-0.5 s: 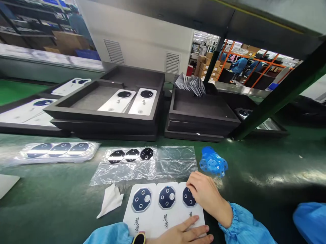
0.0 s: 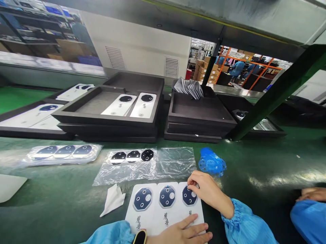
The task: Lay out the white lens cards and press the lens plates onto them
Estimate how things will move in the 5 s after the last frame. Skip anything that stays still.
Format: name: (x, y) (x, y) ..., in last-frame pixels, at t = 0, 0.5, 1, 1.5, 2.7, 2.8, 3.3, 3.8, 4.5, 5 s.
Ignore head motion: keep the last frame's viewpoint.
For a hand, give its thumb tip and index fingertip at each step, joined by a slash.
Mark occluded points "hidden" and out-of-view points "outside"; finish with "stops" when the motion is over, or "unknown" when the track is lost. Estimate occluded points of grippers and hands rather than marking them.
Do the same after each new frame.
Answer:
blue protective lens film: (190, 195) (190, 195) (190, 195) (189, 195) (220, 167) (223, 165) hidden hidden hidden hidden
left hand: outside/(210, 237) outside/(207, 236) outside/(208, 235) outside/(211, 243) outside outside outside outside/(200, 243) outside outside
right hand: (190, 184)/(188, 187) (190, 183)/(188, 188) (191, 183)/(188, 189) (198, 187)/(189, 193) (213, 158)/(215, 162) (215, 159)/(216, 162) (167, 186)/(164, 191) (166, 183)/(164, 190) (168, 185)/(166, 191) (169, 194)/(165, 201)

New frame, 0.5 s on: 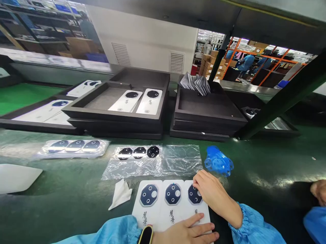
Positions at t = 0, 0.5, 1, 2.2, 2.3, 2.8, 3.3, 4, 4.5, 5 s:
blue protective lens film: (195, 194) (195, 194) (195, 194) (228, 167) (231, 165) hidden hidden hidden hidden hidden
blue protective lens film: (173, 194) (173, 194) (173, 194) (173, 194) (173, 194) (173, 194) (173, 194) (173, 194) (172, 195) (191, 195)
left hand: outside/(214, 236) outside/(215, 236) outside outside outside outside outside/(207, 243) outside outside outside
right hand: (196, 182)/(195, 187) (197, 182)/(195, 188) (204, 186)/(196, 192) (221, 158)/(223, 161) (223, 158)/(224, 162) (173, 184)/(170, 188) (172, 181)/(170, 187) (173, 182)/(172, 188) (175, 192)/(171, 199) (199, 185)/(200, 195)

